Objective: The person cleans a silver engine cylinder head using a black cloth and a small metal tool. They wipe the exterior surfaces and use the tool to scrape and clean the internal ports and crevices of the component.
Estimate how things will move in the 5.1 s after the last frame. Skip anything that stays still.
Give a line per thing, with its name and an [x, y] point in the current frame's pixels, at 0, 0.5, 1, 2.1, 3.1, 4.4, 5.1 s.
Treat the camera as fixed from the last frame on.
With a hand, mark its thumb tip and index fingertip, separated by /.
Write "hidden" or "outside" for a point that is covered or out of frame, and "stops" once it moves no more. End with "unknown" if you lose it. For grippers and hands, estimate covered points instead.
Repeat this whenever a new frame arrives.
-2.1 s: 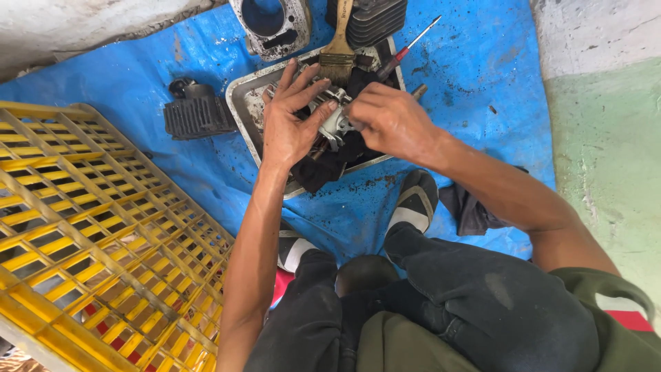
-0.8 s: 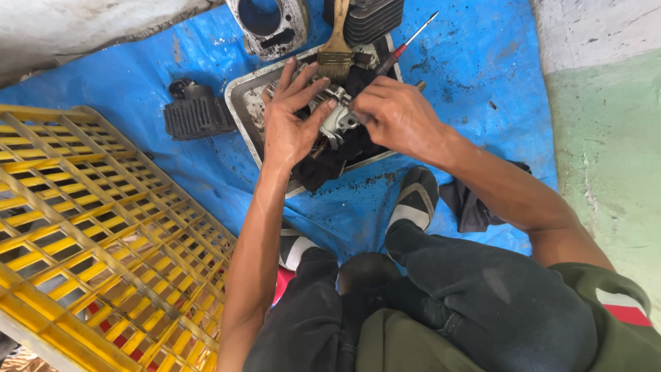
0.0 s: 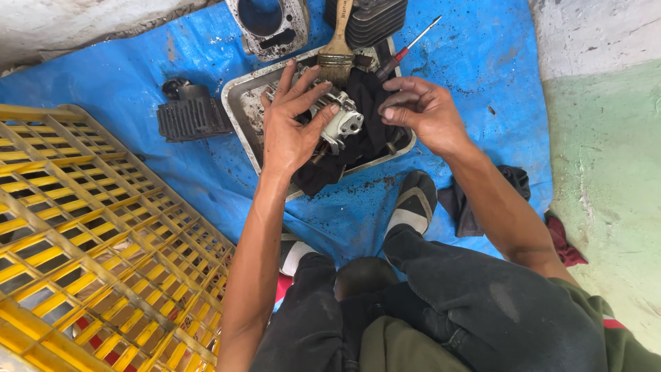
small dark gray scraping piece: [393, 101] [388, 107] [362, 119] hidden hidden hidden hidden
right hand: [390, 110]/[387, 92] [389, 104]/[386, 96] [368, 124]/[362, 111] [367, 123]/[345, 105] [364, 128]/[360, 123] stops

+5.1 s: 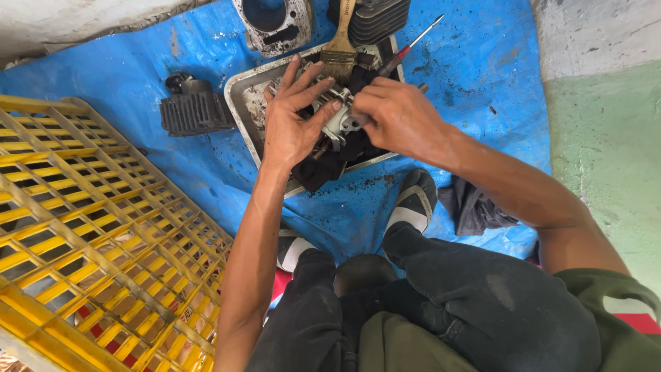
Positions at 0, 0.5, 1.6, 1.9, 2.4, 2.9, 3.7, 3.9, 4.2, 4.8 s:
small dark gray scraping piece: hidden hidden hidden hidden hidden hidden [369, 113] [364, 109] [354, 103] [363, 103]
left hand: [342, 107]/[334, 82] [342, 107]/[335, 83] [339, 105]/[332, 81] [335, 105]/[331, 82] [331, 103]/[332, 81] [329, 102]/[329, 80] [332, 115]/[330, 78] [332, 117]/[323, 74] [331, 119]/[285, 72] [354, 141]/[284, 76]
right hand: [367, 120]/[367, 117] [368, 121]/[367, 118] [367, 121]/[356, 117] [359, 125]/[353, 119] [356, 143]/[344, 138] [370, 150]/[361, 147] [380, 120]/[376, 109] [378, 117]/[365, 103] [366, 109]/[363, 98] [353, 103]/[354, 91]

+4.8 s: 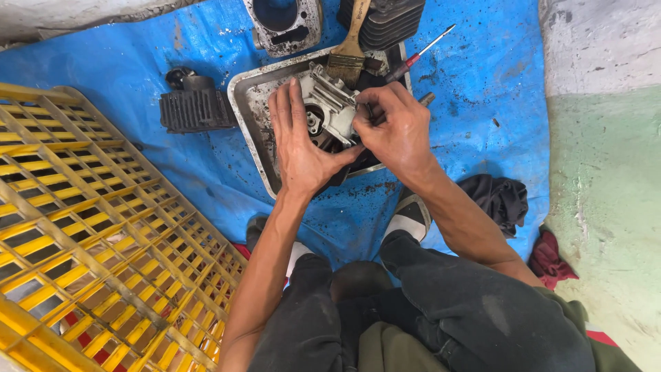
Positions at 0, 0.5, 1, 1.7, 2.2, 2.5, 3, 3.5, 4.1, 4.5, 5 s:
silver engine cylinder head: [327, 112] [329, 110] [332, 119] [329, 120] [331, 121] [332, 120] [330, 122] [329, 125] stops
small dark gray scraping piece: [370, 112] [366, 101] [355, 112] [348, 107] [351, 111] [351, 108] [349, 114] [354, 124] [355, 133] [351, 134] [351, 109]
left hand: [358, 149]/[291, 80] [357, 149]/[292, 78] [346, 161]/[321, 89] [343, 163]/[323, 92] [344, 164]/[325, 92] [344, 165]/[325, 95] [345, 166]/[325, 96] [343, 169]/[325, 98] stops
right hand: [360, 111]/[361, 99] [373, 104]/[376, 97] [358, 117]/[355, 105] [354, 119]/[352, 113] [354, 121]/[352, 116] [354, 119]/[352, 113] [353, 121]/[351, 113] [358, 127]/[354, 115] [363, 136]/[358, 126] [357, 138]/[353, 125] [359, 117]/[354, 111]

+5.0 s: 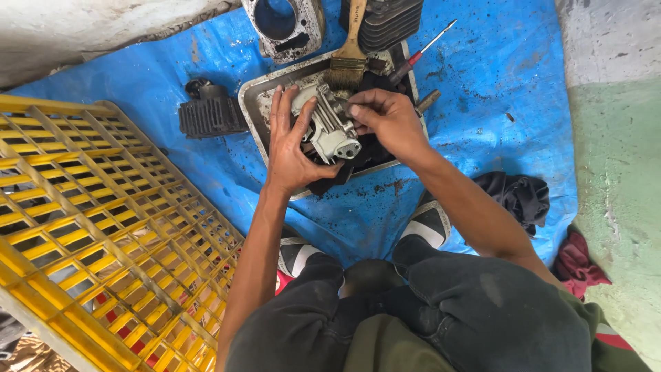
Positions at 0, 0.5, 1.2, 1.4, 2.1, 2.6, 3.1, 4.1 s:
left hand: [338, 163]/[317, 100] [338, 164]/[317, 98] [336, 165]/[317, 98] [335, 165]/[316, 97] [336, 164]/[318, 96] [335, 165]/[318, 97] [333, 172]/[334, 85] [334, 173]/[333, 89]
right hand: [355, 113]/[351, 109] [351, 140]/[341, 116] [348, 138]/[342, 121] [347, 138]/[341, 121] [351, 139]/[343, 120] [349, 138]/[344, 117] [349, 144]/[342, 122] [352, 137]/[344, 123]

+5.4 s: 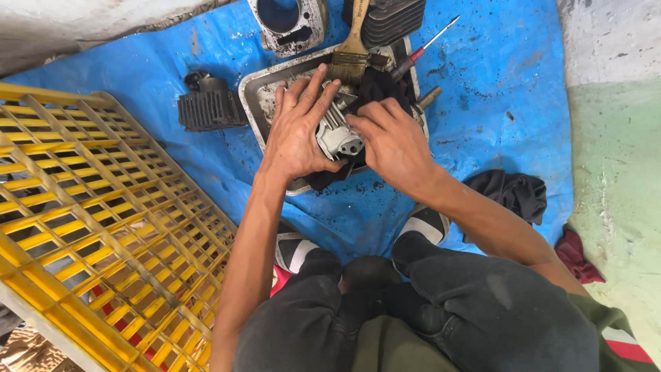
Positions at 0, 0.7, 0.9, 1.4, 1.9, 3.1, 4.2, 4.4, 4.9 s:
silver engine cylinder head: [326, 121] [326, 121] [326, 123] [328, 119] [329, 119] [322, 102] stops
small dark gray scraping piece: hidden hidden hidden hidden [350, 118] [340, 97] [334, 91] [333, 90] [329, 83]
left hand: [337, 168]/[336, 82] [337, 167]/[336, 82] [338, 168]/[336, 83] [337, 168]/[336, 83] [337, 167]/[337, 83] [330, 154]/[327, 60] [322, 152]/[326, 55] stops
right hand: [360, 131]/[348, 115] [356, 131]/[348, 118] [361, 138]/[350, 125] [360, 131]/[349, 114] [360, 119]/[351, 112] [346, 100]/[342, 87] [338, 95]/[333, 87] [337, 93]/[335, 87] [337, 88]/[335, 82]

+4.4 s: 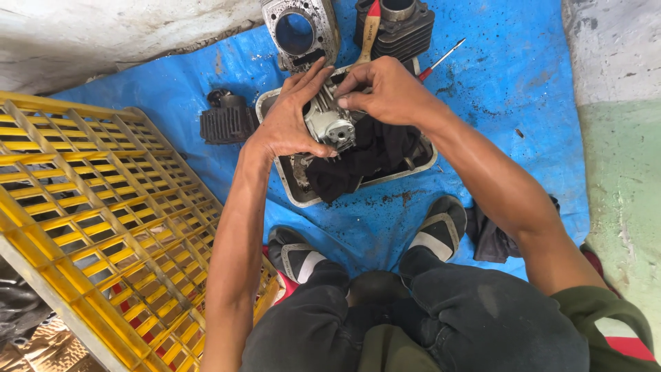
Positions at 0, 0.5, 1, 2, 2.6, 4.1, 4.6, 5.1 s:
silver engine cylinder head: [323, 114] [325, 112] [324, 111] [323, 112] [324, 112] [335, 116] stops
small dark gray scraping piece: [337, 99] [333, 93] [338, 94] hidden hidden [376, 140] [372, 115] hidden
left hand: [326, 156]/[332, 67] [327, 155]/[331, 67] [327, 153]/[328, 64] [348, 153]/[297, 99] [354, 150]/[325, 117] [342, 165]/[357, 113] stops
right hand: [341, 102]/[339, 97] [341, 98]/[339, 92] [342, 94]/[339, 90] [346, 90]/[345, 86] [356, 105]/[357, 103] [383, 137]/[380, 136] [386, 128]/[374, 117] [389, 141]/[371, 127]

